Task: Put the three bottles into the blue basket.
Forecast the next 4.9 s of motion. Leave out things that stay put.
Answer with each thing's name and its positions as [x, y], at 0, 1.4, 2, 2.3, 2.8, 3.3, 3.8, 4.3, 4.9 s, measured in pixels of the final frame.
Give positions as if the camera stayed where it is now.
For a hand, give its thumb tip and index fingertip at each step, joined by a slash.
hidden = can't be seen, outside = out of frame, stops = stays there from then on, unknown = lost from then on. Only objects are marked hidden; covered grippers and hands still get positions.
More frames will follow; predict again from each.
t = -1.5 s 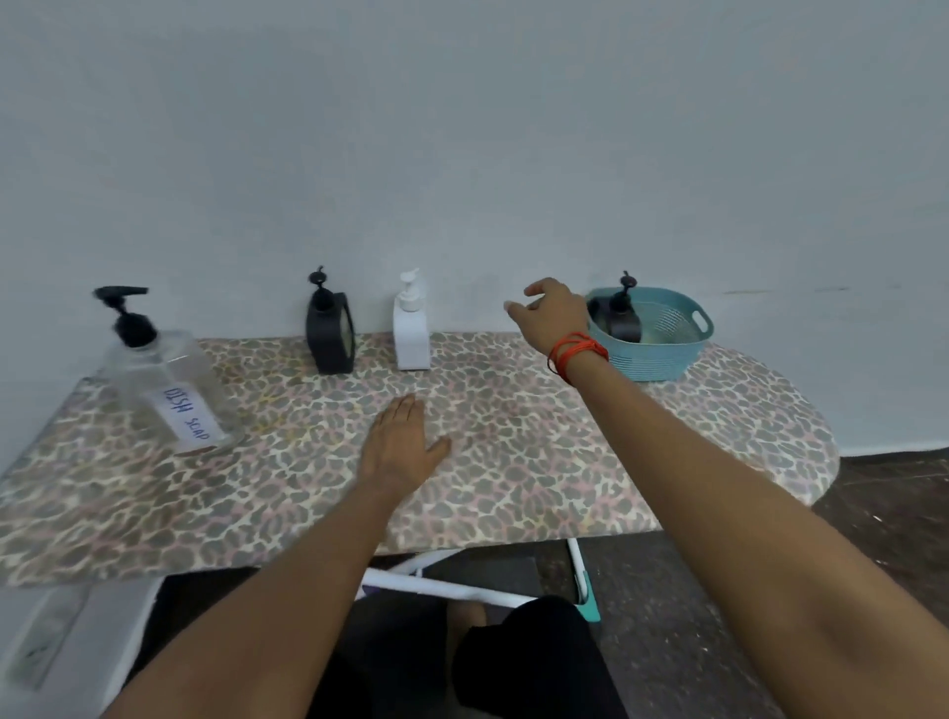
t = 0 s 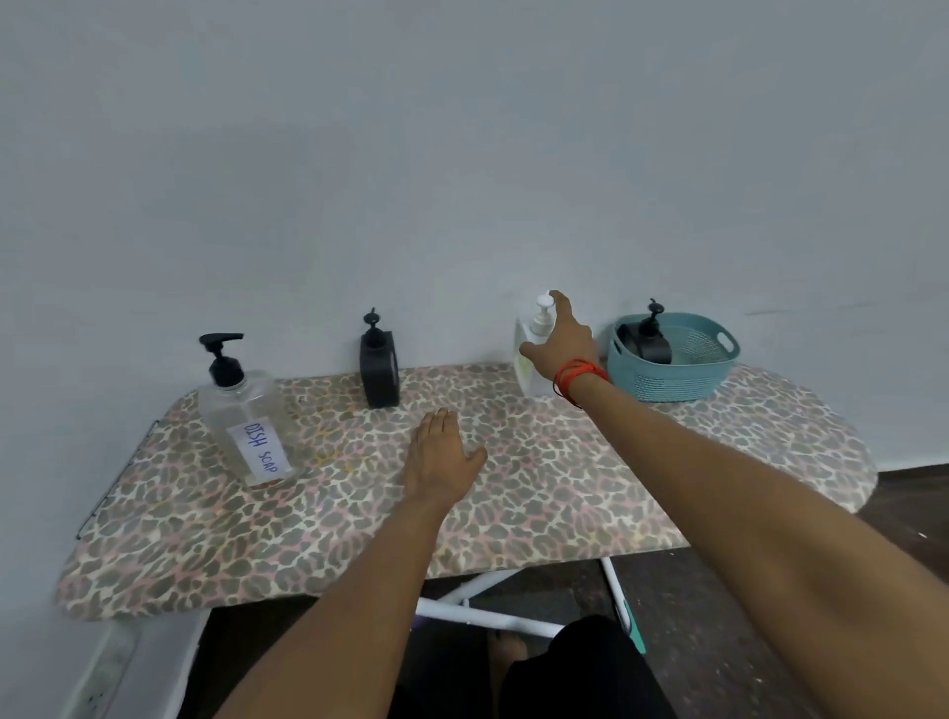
white pump bottle: [534, 353] [677, 335] [678, 338] [679, 335] [683, 342] stops
black pump bottle: [380, 368] [380, 368] [380, 368] [380, 368] [380, 368] [380, 368] [393, 369] [535, 299] [715, 265]
left hand: [482, 443]/[445, 407] [629, 443]/[596, 411] [629, 443]/[596, 412] [629, 447]/[598, 413] [456, 467]/[425, 433] [404, 471]/[375, 443] [403, 468]/[367, 438] [534, 445]/[497, 410] [607, 442]/[570, 407]
right hand: [527, 345]/[548, 296] [664, 337]/[677, 335] [665, 350]/[688, 334] [670, 337]/[697, 326] [534, 348]/[553, 340] [357, 349]/[392, 352] [371, 354]/[396, 353] [524, 283]/[547, 275] [710, 248]/[718, 247]

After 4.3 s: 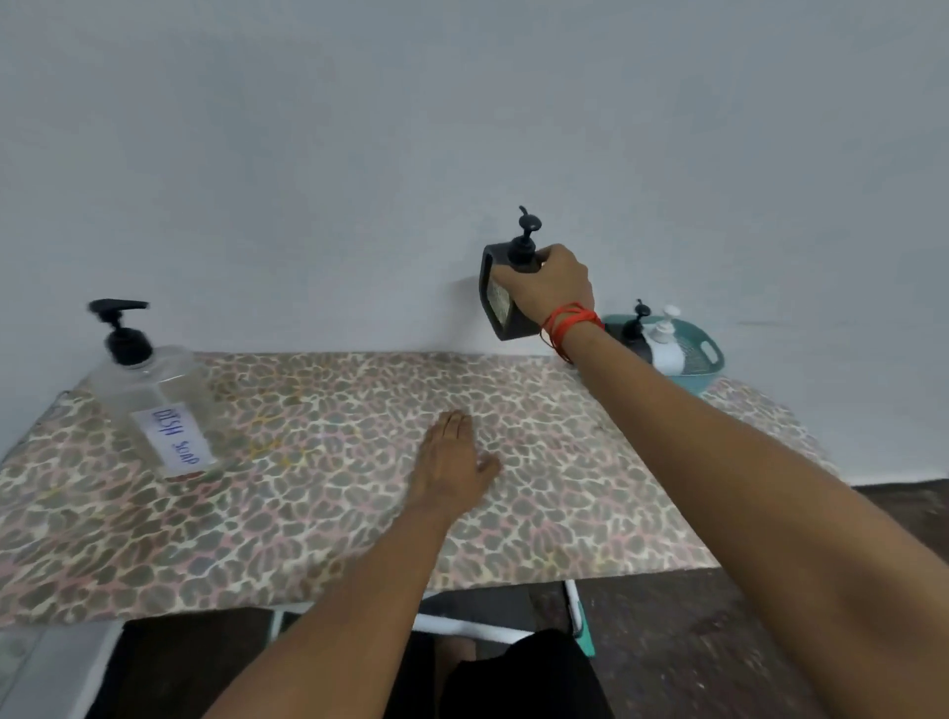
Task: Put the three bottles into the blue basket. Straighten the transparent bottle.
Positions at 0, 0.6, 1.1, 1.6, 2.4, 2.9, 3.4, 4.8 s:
black pump bottle: [512, 289] [711, 269] [699, 331] [685, 347] [689, 348] [683, 348] [683, 345] hidden
left hand: [497, 450]/[460, 408] [576, 451]/[540, 410] [575, 449]/[542, 410] [576, 449]/[542, 409] [584, 425]/[555, 389] [670, 373]/[631, 333] [657, 372]/[632, 313] [165, 503]/[129, 453]
right hand: [499, 270]/[526, 263] [709, 251]/[718, 250] [695, 317]/[702, 322] [671, 341]/[683, 343] [676, 365]/[699, 344] [669, 364]/[700, 346] [674, 361]/[707, 348] [239, 470]/[244, 405]

